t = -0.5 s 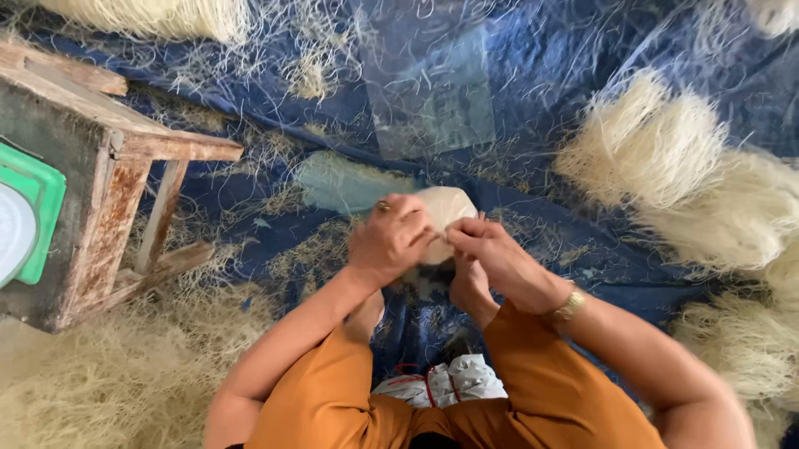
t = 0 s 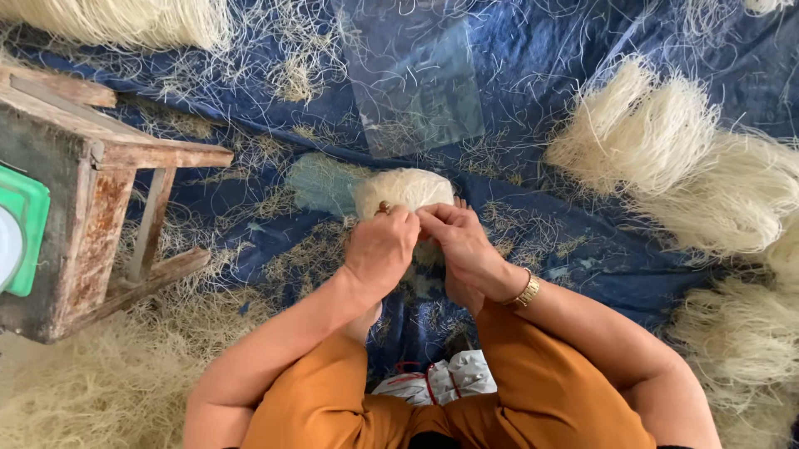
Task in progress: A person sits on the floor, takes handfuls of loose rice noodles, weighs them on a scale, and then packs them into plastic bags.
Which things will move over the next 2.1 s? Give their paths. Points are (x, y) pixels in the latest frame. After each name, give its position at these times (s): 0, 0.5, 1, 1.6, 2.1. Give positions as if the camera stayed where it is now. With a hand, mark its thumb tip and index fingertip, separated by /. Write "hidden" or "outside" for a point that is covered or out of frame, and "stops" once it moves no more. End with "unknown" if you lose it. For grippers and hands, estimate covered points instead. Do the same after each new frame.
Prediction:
clear plastic bag of rice noodles: (404, 196) (394, 193) (366, 185) (403, 220) (404, 202)
left hand: (416, 225)/(405, 235) (385, 207)/(383, 226) (378, 220)/(379, 224) (410, 239)/(405, 235) (396, 235)/(398, 234)
right hand: (413, 210)/(410, 219) (415, 216)/(408, 218) (395, 206)/(375, 193) (428, 230)/(435, 246) (410, 232)/(405, 225)

